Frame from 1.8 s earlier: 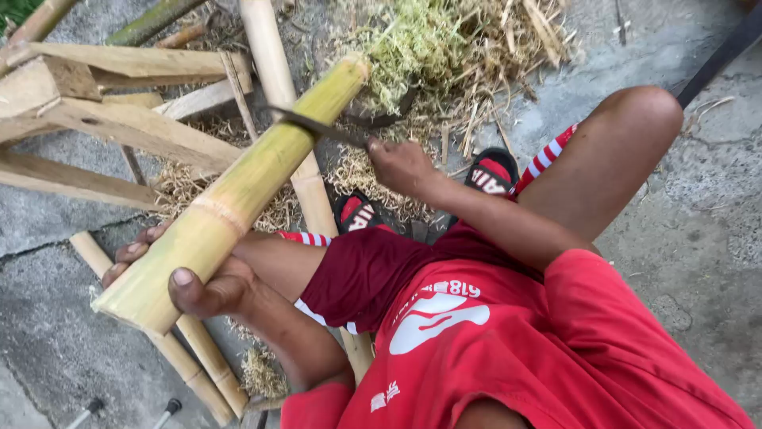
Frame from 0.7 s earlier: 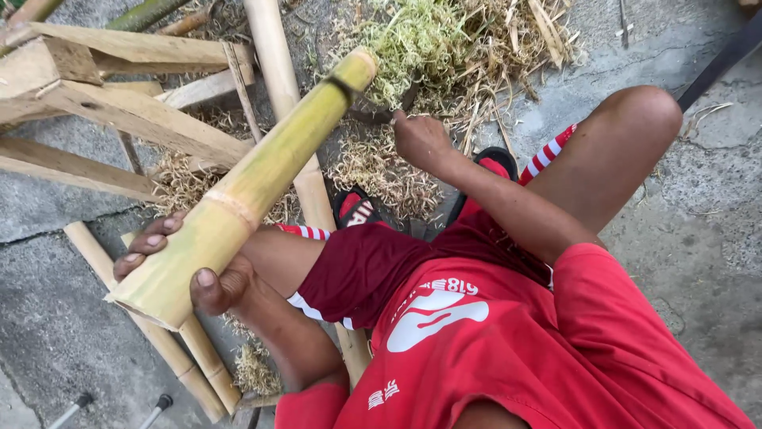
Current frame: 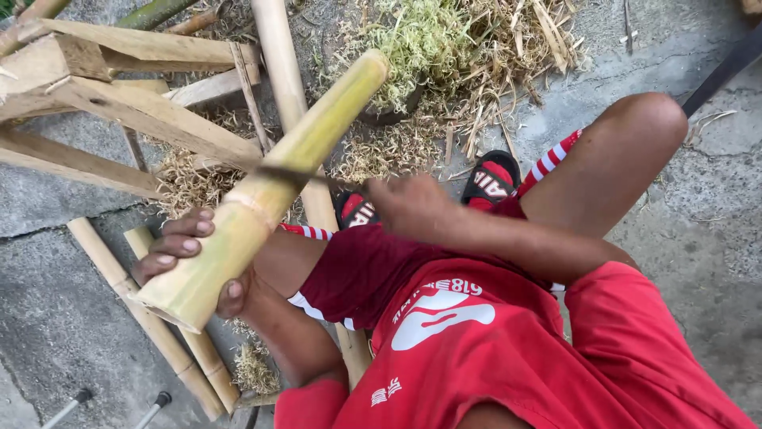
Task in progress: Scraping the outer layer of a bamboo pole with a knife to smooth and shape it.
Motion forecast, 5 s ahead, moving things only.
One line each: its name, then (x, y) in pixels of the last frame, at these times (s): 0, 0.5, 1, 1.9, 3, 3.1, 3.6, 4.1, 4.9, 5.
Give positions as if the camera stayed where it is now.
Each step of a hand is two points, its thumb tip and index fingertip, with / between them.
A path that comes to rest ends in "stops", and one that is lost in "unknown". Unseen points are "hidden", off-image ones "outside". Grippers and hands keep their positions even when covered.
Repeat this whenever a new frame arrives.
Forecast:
thick yellow-green bamboo pole: (267, 189) (281, 188) (286, 188) (289, 188) (290, 188) (290, 190) (285, 192) (287, 187) stops
long dark-bladed knife: (326, 182) (335, 168) (370, 133) (408, 93) (392, 101) (412, 86) (380, 116) (333, 177) (354, 150) (327, 192)
left hand: (234, 278)/(164, 262) (254, 281)/(183, 261) (259, 283)/(190, 263) (261, 286)/(194, 263) (261, 291)/(197, 267) (262, 293)/(198, 269) (256, 291)/(193, 266) (263, 287)/(198, 261) stops
right hand: (385, 193)/(384, 180) (391, 180)/(394, 173) (409, 153)/(411, 153) (441, 122)/(439, 118) (427, 119)/(427, 123) (438, 111)/(433, 108) (412, 133)/(418, 132) (383, 200)/(386, 185) (400, 179)/(403, 171) (387, 209)/(388, 198)

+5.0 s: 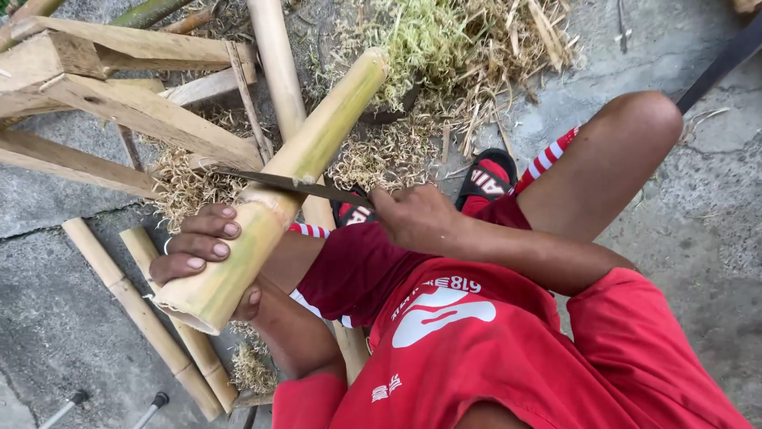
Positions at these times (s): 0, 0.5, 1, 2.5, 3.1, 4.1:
thick yellow-green bamboo pole: (281, 185) (280, 184) (281, 186) (274, 183) (271, 182) (266, 180)
long dark-bladed knife: (324, 192) (327, 187) (338, 166) (364, 119) (326, 172) (317, 201)
left hand: (261, 291)/(198, 264) (261, 287)/(192, 263) (260, 284)/(188, 261) (246, 266)/(173, 248) (233, 263)/(159, 247) (227, 254)/(149, 246)
right hand: (383, 209)/(385, 198) (386, 208)/(389, 198) (387, 193)/(390, 186) (405, 157)/(406, 157) (381, 203)/(383, 192) (377, 215)/(380, 206)

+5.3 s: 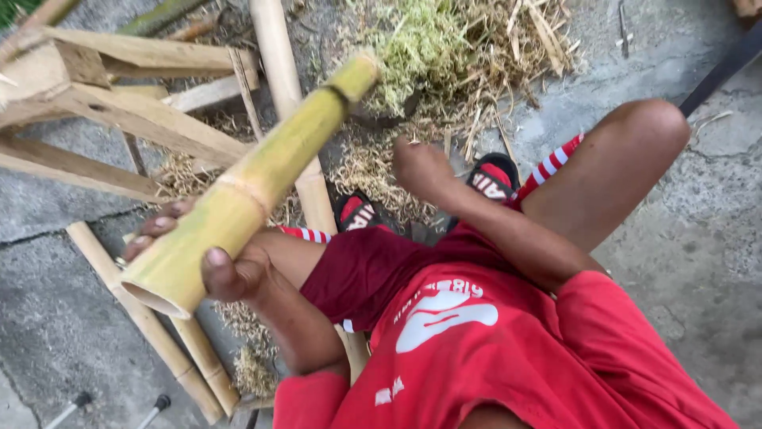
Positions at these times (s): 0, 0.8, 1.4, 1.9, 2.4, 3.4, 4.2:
thick yellow-green bamboo pole: (258, 180) (250, 176) (236, 177) (215, 151) (206, 51) (175, 86) (217, 161)
long dark-bladed knife: (364, 116) (387, 91) (434, 93) (444, 109) (445, 105) (439, 117) (409, 92)
left hand: (210, 250)/(128, 247) (191, 248)/(110, 243) (157, 254)/(96, 242) (248, 125)/(199, 123) (329, 59)/(295, 38) (180, 68)/(108, 39) (179, 209)/(100, 180)
right hand: (398, 159)/(402, 155) (409, 135)/(408, 133) (436, 121)/(443, 121) (454, 144)/(459, 146) (455, 142)/(460, 141) (448, 150)/(450, 140) (431, 124)/(433, 109)

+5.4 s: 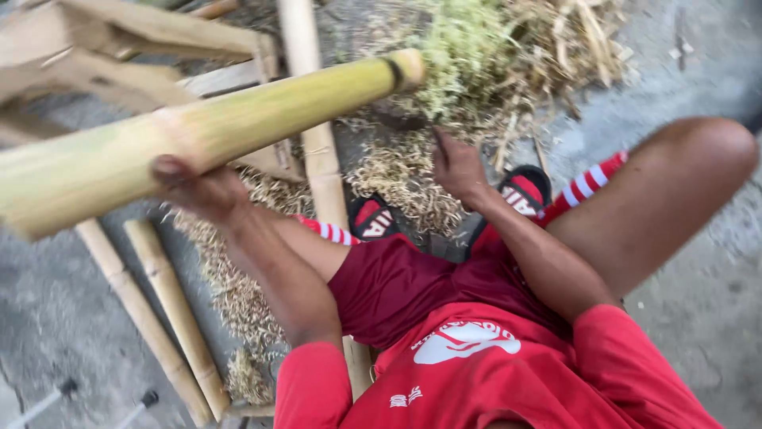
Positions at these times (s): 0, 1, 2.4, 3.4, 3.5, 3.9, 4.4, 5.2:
thick yellow-green bamboo pole: (217, 129) (226, 132) (215, 142) (283, 155) stops
long dark-bladed knife: (421, 112) (444, 104) (437, 101) (298, 208) (305, 194) (323, 142) (304, 192) (310, 166)
left hand: (164, 166)/(119, 138) (237, 140)/(138, 95) (93, 252)/(55, 198) (276, 220)/(198, 214) (276, 222)/(199, 218) (267, 215)/(197, 222) (270, 217)/(205, 222) (277, 230)/(200, 223)
right hand: (436, 149)/(435, 126) (444, 141)/(446, 125) (449, 149)/(446, 123) (352, 227)/(336, 196) (358, 217)/(341, 187) (366, 194)/(353, 163) (360, 211)/(342, 182) (359, 214)/(343, 182)

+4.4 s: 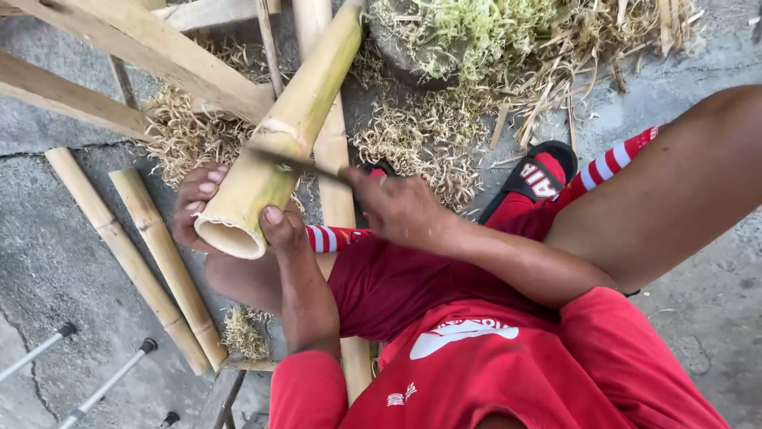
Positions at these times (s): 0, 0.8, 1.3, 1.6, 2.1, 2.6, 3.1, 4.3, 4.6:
long dark-bladed knife: (310, 168) (316, 138) (297, 178) (303, 169) (311, 166) (330, 125) (331, 114) (318, 135) (343, 101)
left hand: (269, 204)/(195, 204) (276, 219)/(190, 205) (281, 225)/(189, 201) (266, 218)/(180, 199) (278, 250)/(177, 197) (259, 216)/(185, 199) (264, 222)/(186, 200) (280, 224)/(206, 188) (284, 222)/(209, 187)
right hand: (371, 192)/(352, 159) (370, 195)/(354, 159) (367, 200)/(352, 161) (365, 199)/(348, 155) (373, 187)/(356, 149) (377, 180)/(364, 139) (378, 187)/(363, 145) (373, 185)/(357, 149) (387, 166)/(376, 129)

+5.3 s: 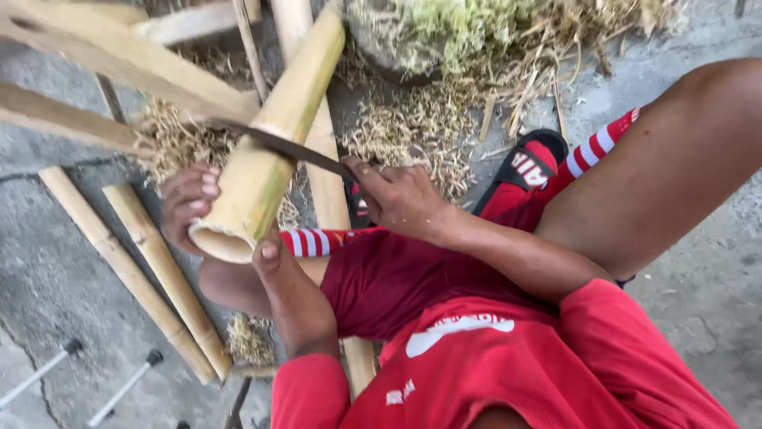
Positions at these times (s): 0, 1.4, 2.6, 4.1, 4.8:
thick yellow-green bamboo pole: (272, 138) (286, 128) (277, 134) (269, 122) (280, 132)
long dark-bladed knife: (304, 154) (335, 109) (307, 144) (298, 145) (329, 120)
left hand: (270, 238)/(207, 204) (287, 242)/(225, 201) (282, 236)/(202, 197) (266, 225)/(145, 231) (297, 251)/(178, 211)

